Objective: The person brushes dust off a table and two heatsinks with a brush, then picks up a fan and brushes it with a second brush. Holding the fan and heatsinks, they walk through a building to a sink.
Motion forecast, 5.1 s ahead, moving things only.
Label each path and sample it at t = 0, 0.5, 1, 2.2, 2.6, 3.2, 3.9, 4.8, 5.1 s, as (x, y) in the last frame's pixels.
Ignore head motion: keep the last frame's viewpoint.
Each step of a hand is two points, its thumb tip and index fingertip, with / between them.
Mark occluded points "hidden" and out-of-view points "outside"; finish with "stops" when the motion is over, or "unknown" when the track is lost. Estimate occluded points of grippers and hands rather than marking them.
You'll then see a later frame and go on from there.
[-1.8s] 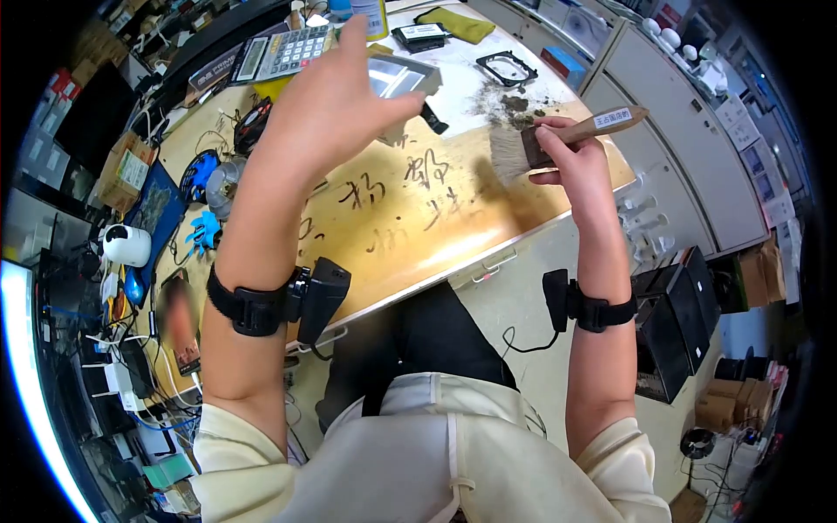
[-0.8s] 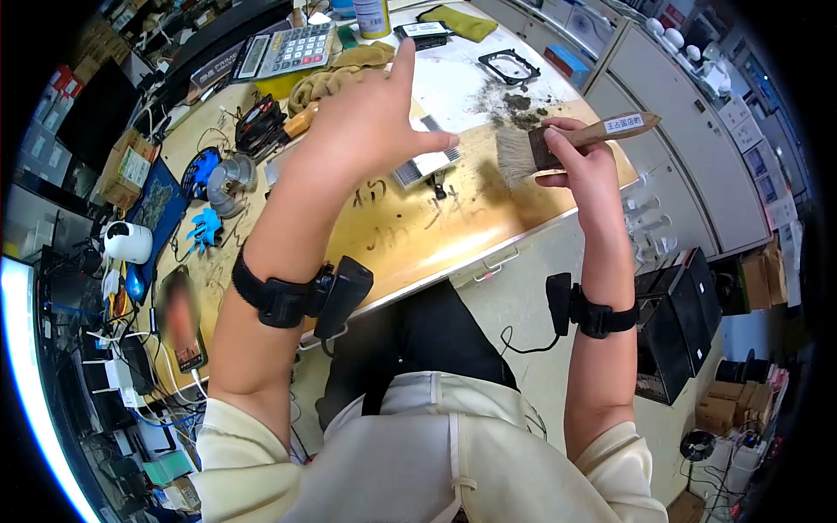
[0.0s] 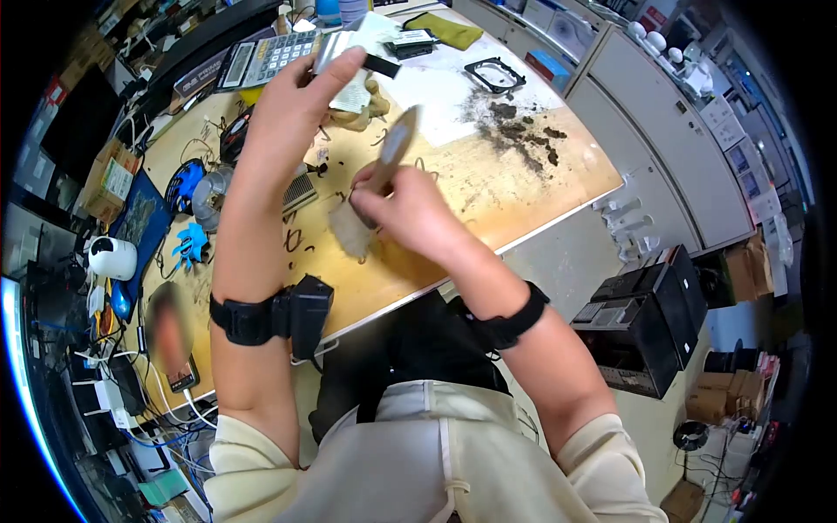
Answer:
wooden-handled paintbrush: (377, 180) (462, 126) (527, 144) (481, 135) (488, 123) (475, 120) (474, 142) (477, 136) (427, 159)
large rectangular finned heatsink: (340, 55) (346, 105) (363, 139) (378, 163) (389, 167) (395, 170) (389, 186) (383, 161) (335, 138)
left hand: (357, 52)/(341, 69) (292, 96)/(366, 114) (298, 126)/(380, 134) (358, 145)/(401, 160) (372, 148)/(414, 167) (363, 145)/(412, 169) (358, 149)/(411, 172) (342, 141)/(397, 153) (325, 128)/(340, 131)
right hand: (360, 197)/(366, 190) (443, 121)/(440, 122) (508, 133)/(508, 124) (416, 142)/(418, 119) (433, 130)/(434, 117) (443, 109)/(447, 97) (429, 148)/(422, 129) (443, 140)/(457, 141) (431, 143)/(459, 111)

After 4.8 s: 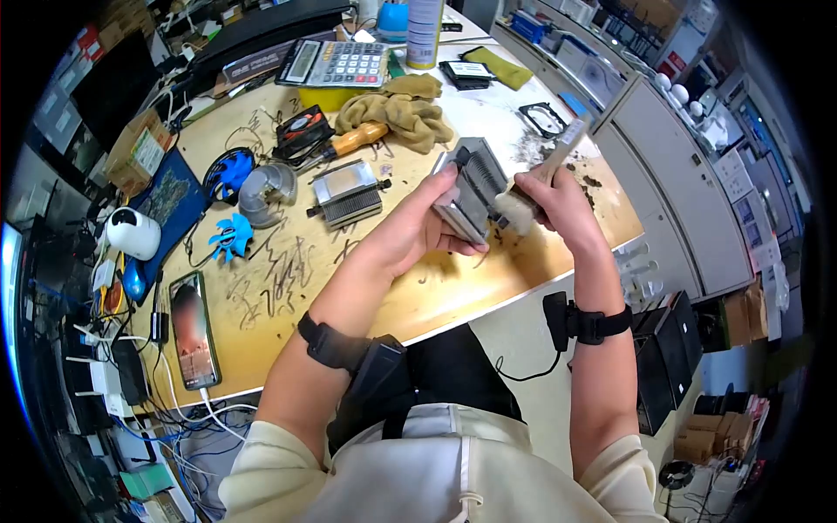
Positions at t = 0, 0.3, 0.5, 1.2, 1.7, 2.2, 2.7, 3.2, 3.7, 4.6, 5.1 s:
wooden-handled paintbrush: (540, 179) (482, 157) stops
large rectangular finned heatsink: (471, 190) (421, 158) (432, 150) (468, 170) (458, 130) (520, 113) (549, 142) (499, 139) (439, 129) (471, 134) (458, 117)
small rectangular finned heatsink: (348, 194) (348, 194) (348, 194) (348, 194) (348, 194) (353, 189) (407, 177) (386, 175) (404, 164) (435, 173) (355, 163)
left hand: (442, 164)/(479, 184) (422, 147)/(421, 151) (450, 181)/(399, 126) (464, 218)/(447, 122) (386, 195)/(354, 111) (350, 218)/(337, 141) (381, 151)/(395, 151) (377, 138)/(366, 149) (391, 134)/(368, 133) (426, 134)/(415, 150) (337, 136)/(345, 143)
right hand: (516, 179)/(523, 181) (501, 179)/(525, 153) (473, 165)/(490, 145) (449, 191)/(475, 154) (452, 130)/(455, 125) (571, 88)/(492, 110) (576, 128)/(530, 134) (500, 128)/(495, 138) (440, 108)/(449, 128) (458, 127)/(460, 137) (426, 118)/(451, 133)

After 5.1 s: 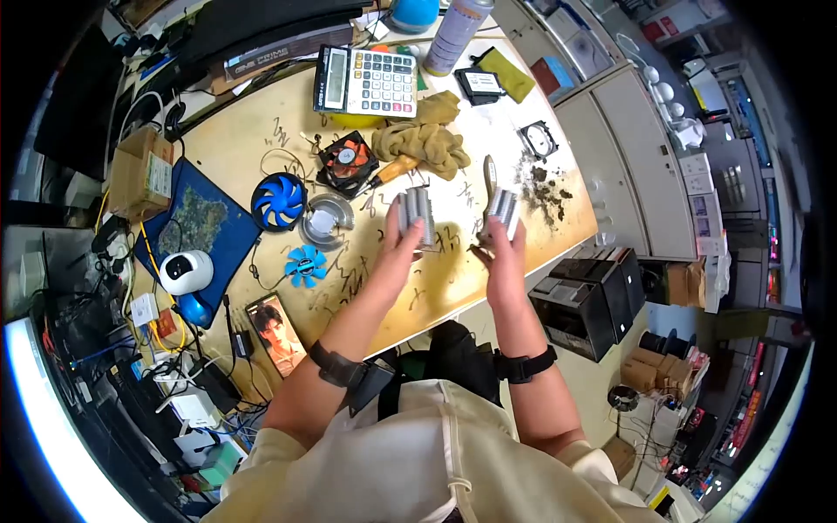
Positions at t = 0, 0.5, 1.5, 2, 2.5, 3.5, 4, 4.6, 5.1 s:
large rectangular finned heatsink: (501, 213) (490, 226) (570, 192) (569, 185) (575, 187) (461, 215) stops
small rectangular finned heatsink: (416, 216) (460, 236) (552, 189) (537, 190) (530, 180) (410, 240) (403, 246) stops
left hand: (423, 223)/(410, 202) (475, 241)/(457, 221) (574, 185)/(538, 165) (562, 180)/(530, 166) (553, 170)/(530, 159) (447, 251)/(395, 225) (505, 217)/(480, 176) (630, 150)/(624, 121) (642, 90)/(632, 67)
right hand: (485, 222)/(490, 212) (496, 238)/(496, 226) (599, 196)/(592, 185) (591, 186)/(579, 176) (597, 185)/(587, 180) (474, 235)/(494, 181) (551, 212)/(548, 185) (654, 160)/(653, 149) (671, 104)/(669, 97)

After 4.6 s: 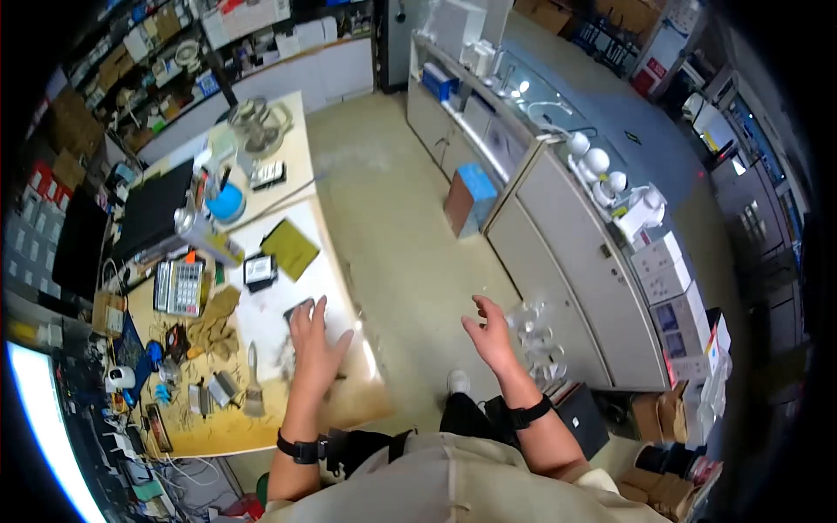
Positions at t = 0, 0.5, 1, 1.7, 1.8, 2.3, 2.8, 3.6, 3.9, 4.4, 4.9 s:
blue scrub brush: hidden hidden hidden hidden hidden hidden outside outside outside outside (385, 63)
left hand: (346, 335)/(322, 300) (411, 217)/(385, 188) (388, 69)/(374, 56) outside outside outside outside outside outside outside (396, 61)/(392, 69)
right hand: (464, 319)/(475, 297) (546, 191)/(546, 181) (456, 62)/(454, 52) outside outside outside outside outside outside outside (389, 54)/(392, 65)

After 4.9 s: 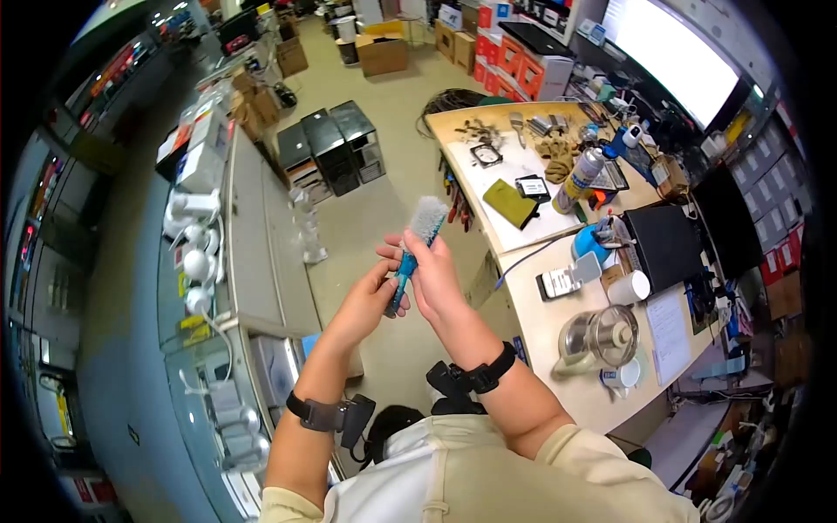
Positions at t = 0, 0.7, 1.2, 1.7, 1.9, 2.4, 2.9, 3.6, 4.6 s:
blue scrub brush: (415, 251) (428, 115) (463, 90) (486, 115) (468, 125) (478, 161) (489, 111) (526, 97) (538, 99)
black square fan bracket: (487, 154) (487, 154) (487, 154) (487, 154) (487, 154) (490, 155) (497, 118) (530, 101) (543, 103)
round aluminium heatsink: hidden hidden (589, 138) (589, 138) (589, 138) (589, 138) (589, 138) (591, 139) (574, 113)
left hand: (396, 279)/(405, 273) (389, 126)/(393, 119) (422, 78)/(434, 75) (477, 83)/(490, 86) (491, 92)/(503, 96) (488, 140)/(501, 150) (545, 114)/(552, 120) (586, 137)/(601, 141) (566, 106)/(585, 112)
right hand: (407, 232)/(404, 233) (421, 119)/(430, 117) (459, 93)/(466, 96) (475, 110)/(481, 118) (464, 119)/(465, 126) (478, 154)/(474, 161) (498, 115)/(495, 119) (531, 101)/(532, 104) (546, 102)/(545, 109)

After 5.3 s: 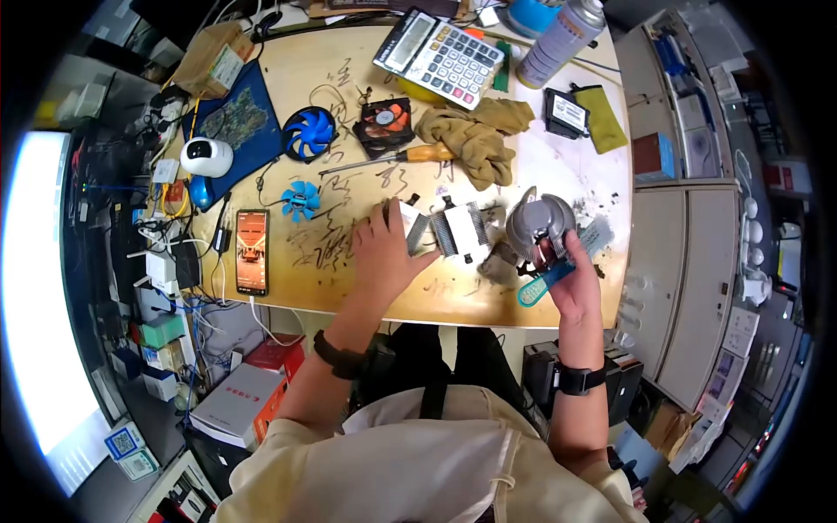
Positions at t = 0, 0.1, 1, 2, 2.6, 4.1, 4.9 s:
large rectangular finned heatsink: (459, 230) (459, 230) (459, 230) (459, 230) (459, 230) (468, 240) (592, 392)
small rectangular finned heatsink: (411, 225) (411, 225) (411, 225) (411, 225) (411, 225) (466, 223) (628, 385)
blue scrub brush: (565, 263) (567, 268) (570, 267) (565, 259) (576, 272) (591, 295) (638, 472)
black square fan bracket: (536, 261) (537, 262) (535, 256) (533, 249) (534, 249) (565, 276) (648, 468)
round aluminium heatsink: (540, 226) (548, 227) (557, 227) (553, 215) (571, 228) (588, 254) (652, 448)
black plastic mounting frame: (378, 144) (378, 144) hidden (427, 143) (520, 221) (552, 271) (639, 458)
left hand: (426, 249)/(394, 199) (419, 251)/(394, 199) (386, 151)/(377, 118) (422, 162)/(415, 160) (523, 269)/(518, 245) (459, 255)/(467, 206) (610, 424)/(617, 381)
right hand: (570, 233)/(559, 230) (579, 235)/(564, 230) (588, 237)/(568, 227) (590, 233)/(568, 219) (604, 260)/(580, 219) (613, 275)/(595, 250) (648, 473)/(656, 456)

